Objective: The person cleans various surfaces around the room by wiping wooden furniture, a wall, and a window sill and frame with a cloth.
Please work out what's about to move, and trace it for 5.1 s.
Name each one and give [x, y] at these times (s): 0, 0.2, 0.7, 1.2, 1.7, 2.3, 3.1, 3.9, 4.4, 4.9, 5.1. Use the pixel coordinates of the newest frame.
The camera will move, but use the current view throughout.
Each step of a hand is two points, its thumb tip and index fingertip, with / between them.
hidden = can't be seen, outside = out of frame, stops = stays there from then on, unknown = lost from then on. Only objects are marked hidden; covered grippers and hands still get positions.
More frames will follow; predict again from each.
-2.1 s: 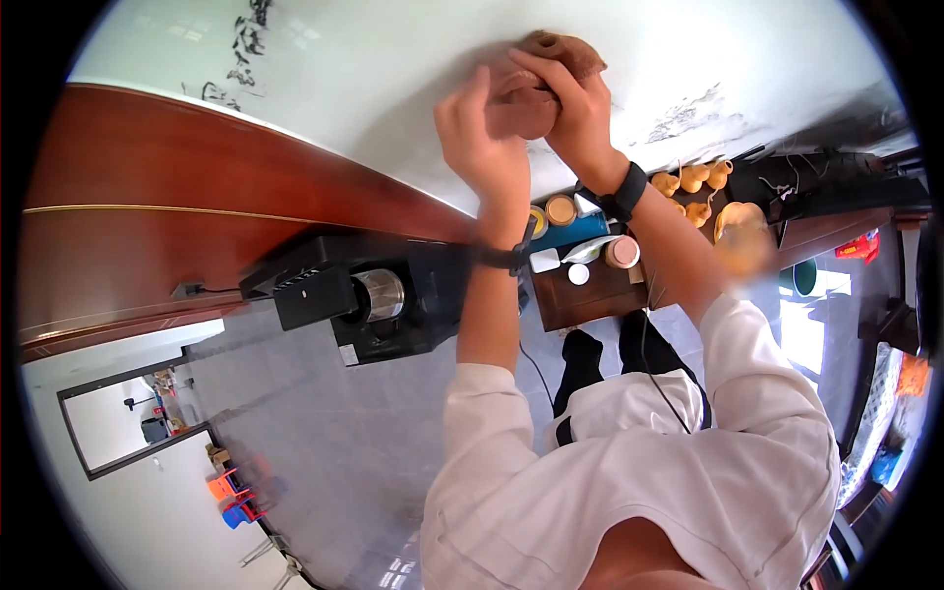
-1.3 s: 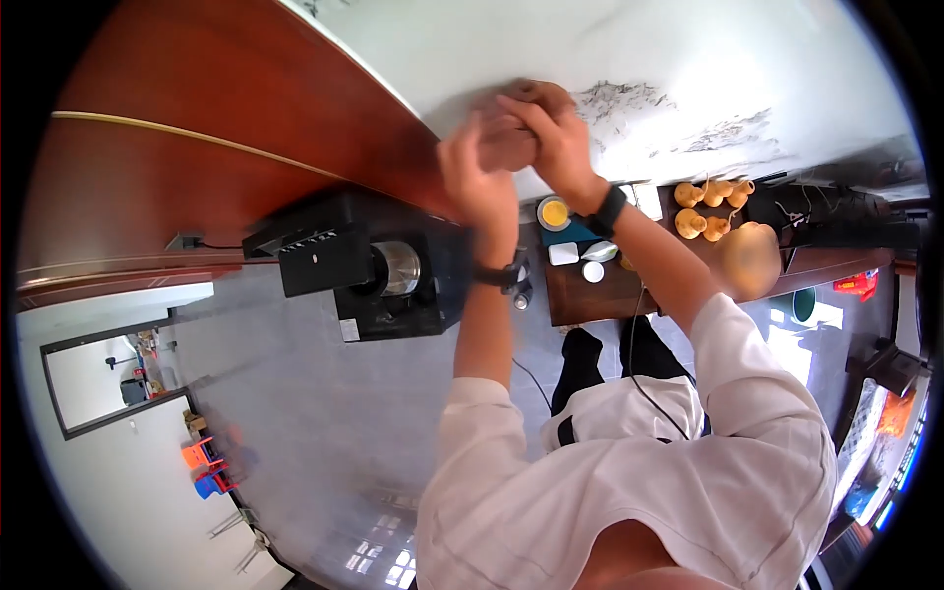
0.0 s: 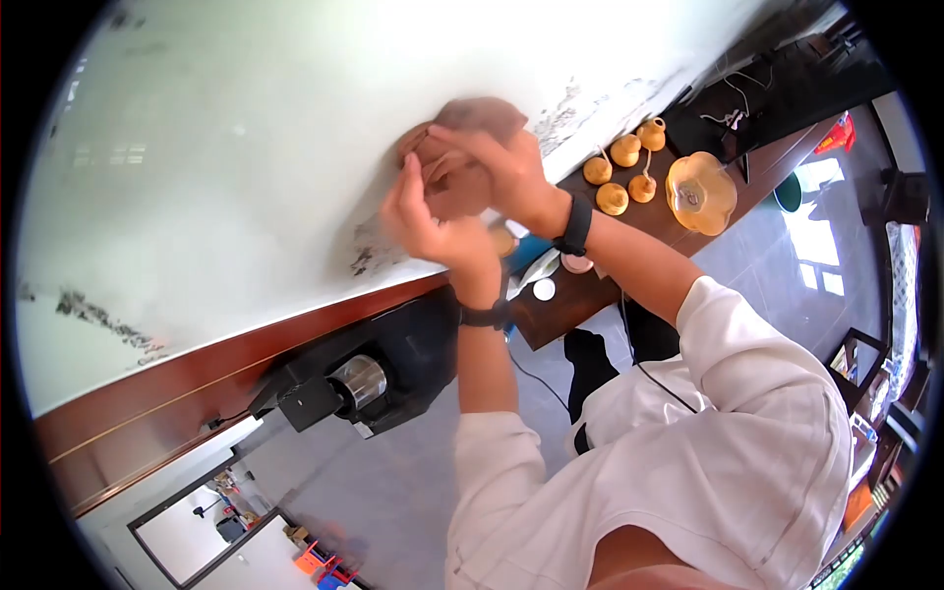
brown cleaning cloth: [460, 153] [547, 116] [556, 134] [661, 80] [621, 227] [625, 279] [635, 265] [681, 338] [756, 352] [823, 349] [848, 324]
left hand: [442, 169]/[412, 154] [530, 125]/[524, 97] [537, 152]/[529, 121] [636, 86]/[646, 62] [612, 244]/[607, 222] [622, 283]/[618, 275] [633, 268]/[628, 260] [678, 341]/[677, 334] [755, 353]/[758, 344] [820, 348]/[824, 342] [848, 323]/[852, 317]
right hand: [450, 158]/[433, 128] [535, 113]/[535, 83] [543, 138]/[541, 111] [643, 76]/[651, 64] [623, 236]/[619, 215] [630, 282]/[624, 269] [638, 270]/[633, 258] [682, 345]/[683, 334] [756, 358]/[758, 350] [821, 355]/[826, 348] [844, 331]/[847, 324]

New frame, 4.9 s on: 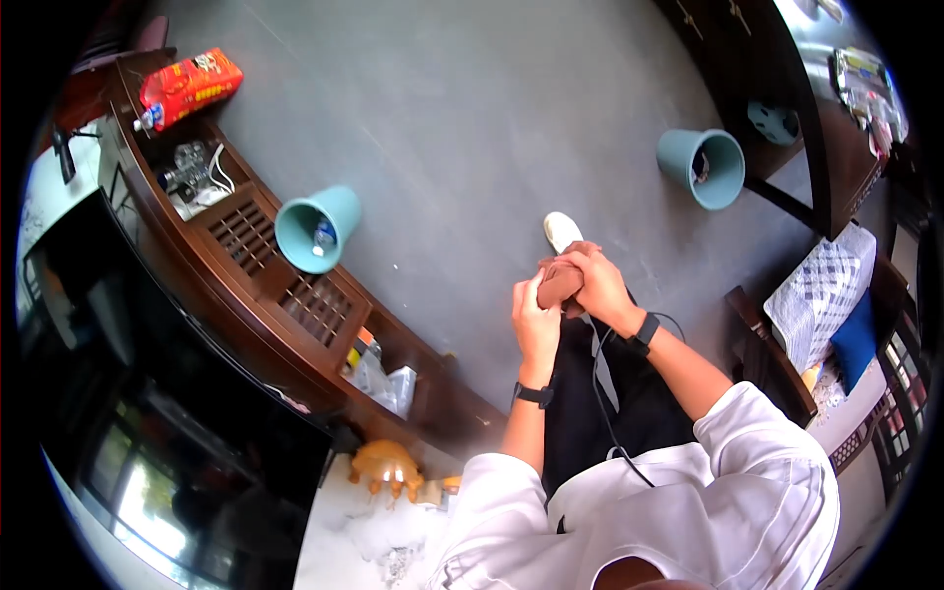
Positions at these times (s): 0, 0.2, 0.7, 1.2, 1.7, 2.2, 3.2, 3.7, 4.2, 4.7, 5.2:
brown cleaning cloth: [561, 280] [488, 188] hidden hidden hidden hidden hidden hidden hidden hidden hidden
left hand: [555, 293]/[544, 269] [484, 206]/[463, 175] unknown
right hand: [574, 284]/[561, 261] [513, 203]/[491, 169] unknown

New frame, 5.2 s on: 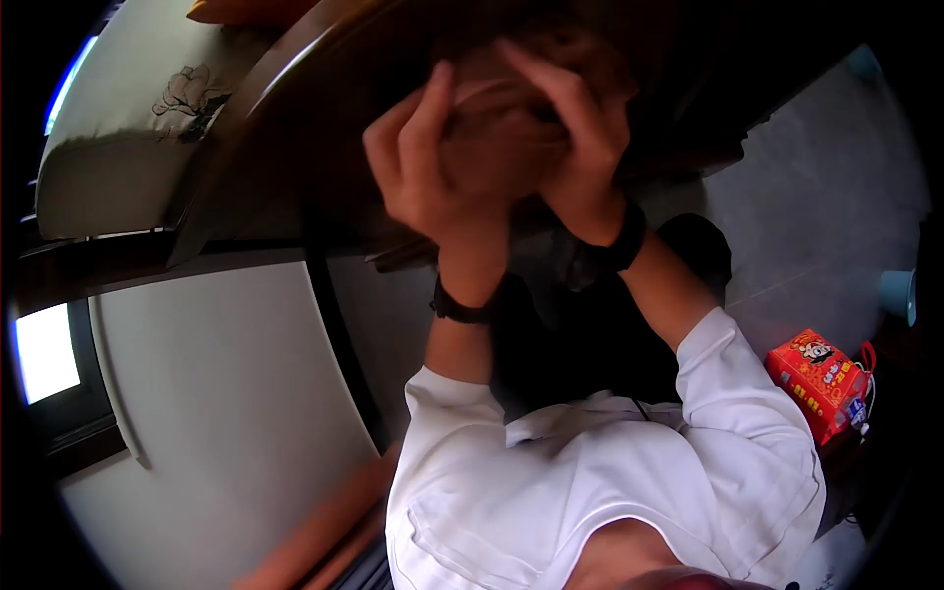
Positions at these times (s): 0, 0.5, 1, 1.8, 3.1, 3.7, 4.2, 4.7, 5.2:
brown cleaning cloth: [513, 121] [523, 168] [542, 164] [415, 171] [353, 255] [402, 250] [416, 243] [494, 208] [652, 165]
left hand: [488, 111]/[432, 65] [475, 182]/[480, 145] [504, 171]/[511, 138] [381, 183]/[344, 152] [355, 250]/[342, 248] [409, 248]/[393, 240] [420, 253]/[405, 235] [490, 218]/[497, 215] [631, 175]/[631, 166]
right hand: [500, 88]/[508, 41] [512, 161]/[516, 129] [518, 154]/[537, 126] [404, 159]/[386, 132] [353, 255]/[338, 241] [409, 250]/[397, 236] [423, 240]/[421, 229] [506, 217]/[502, 196] [651, 170]/[651, 152]

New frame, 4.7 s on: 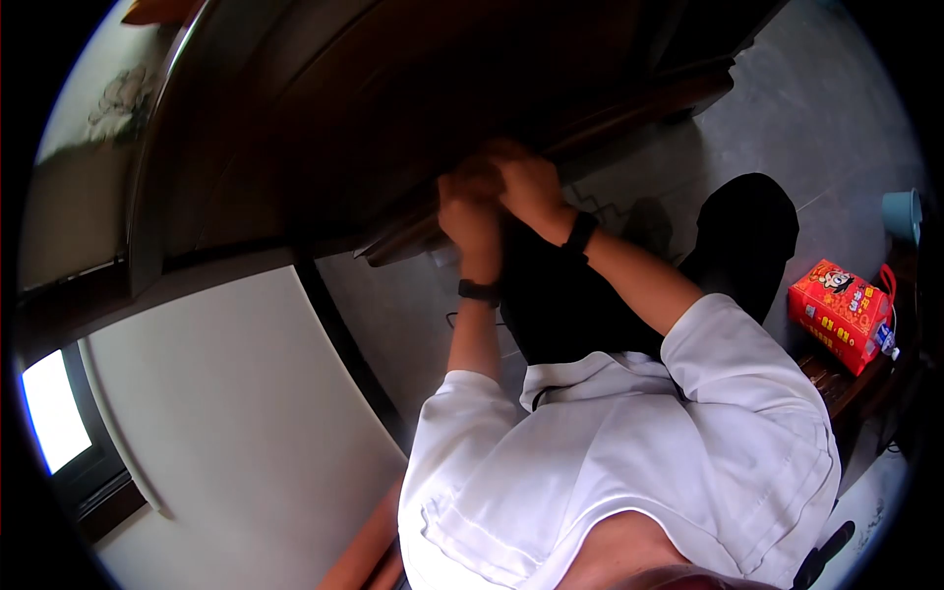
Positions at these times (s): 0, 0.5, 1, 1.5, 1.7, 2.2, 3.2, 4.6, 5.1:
brown cleaning cloth: [482, 173] [642, 100] [652, 92] outside [714, 9] [674, 105] [736, 82] [613, 119] [479, 189]
left hand: [480, 184]/[486, 179] [623, 114]/[620, 104] [625, 102]/[623, 84] unknown
right hand: [497, 180]/[488, 158] [643, 104]/[639, 86] [647, 96]/[650, 69] unknown

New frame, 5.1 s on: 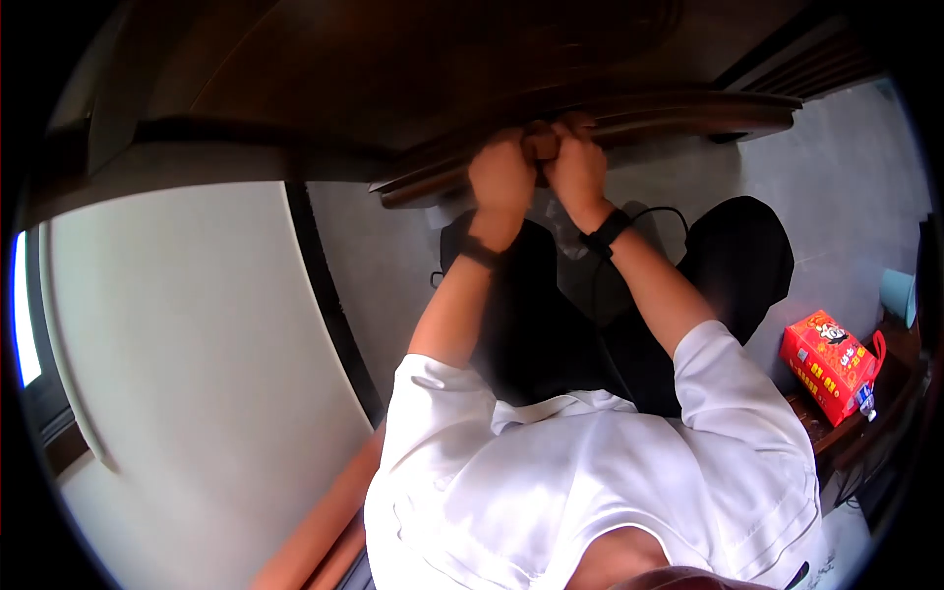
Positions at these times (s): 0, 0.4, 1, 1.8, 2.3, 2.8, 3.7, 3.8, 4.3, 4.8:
brown cleaning cloth: [544, 142] [439, 180] [591, 150] [611, 162] [679, 140] [680, 143] [688, 154] [682, 146] [532, 168] [576, 156]
left hand: [524, 147]/[522, 138] [428, 188]/[426, 184] [565, 159]/[568, 140] [592, 166]/[596, 150] [659, 140]/[667, 122] [674, 147]/[678, 128] [677, 155]/[686, 139] [667, 149]/[672, 131] [520, 165]/[520, 151] [563, 161]/[560, 146]
right hand: [551, 154]/[548, 130] [453, 183]/[449, 166] [598, 137]/[588, 131] [594, 169]/[600, 157] [669, 134]/[680, 125] [666, 141]/[680, 130] [676, 150]/[686, 143] [670, 141]/[680, 131] [538, 158]/[537, 143] [576, 158]/[577, 136]

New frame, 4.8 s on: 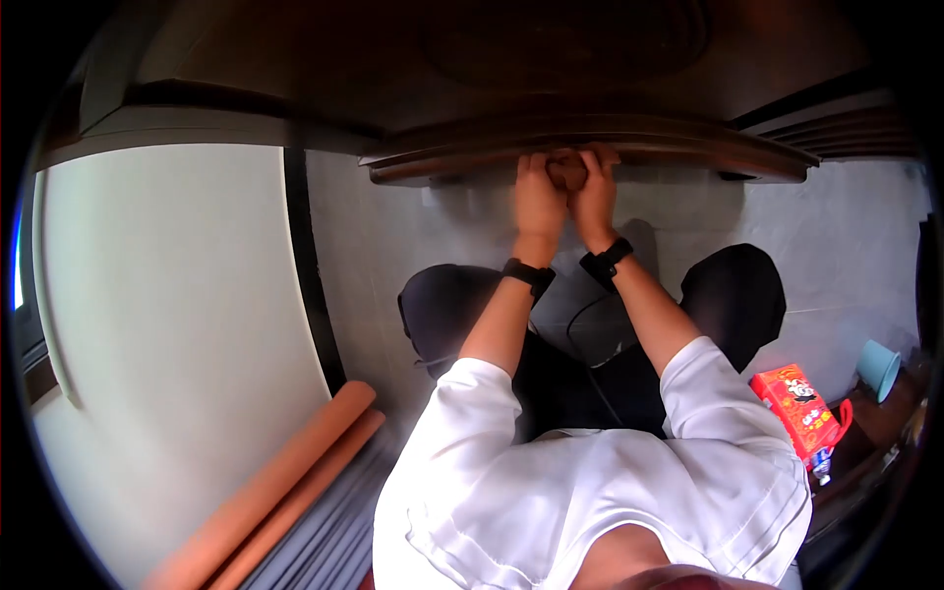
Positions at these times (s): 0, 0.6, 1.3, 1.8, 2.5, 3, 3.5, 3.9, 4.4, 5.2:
brown cleaning cloth: [568, 170] [70, 370] hidden hidden hidden hidden hidden hidden hidden hidden
left hand: [553, 172]/[553, 157] [138, 452]/[41, 273] unknown

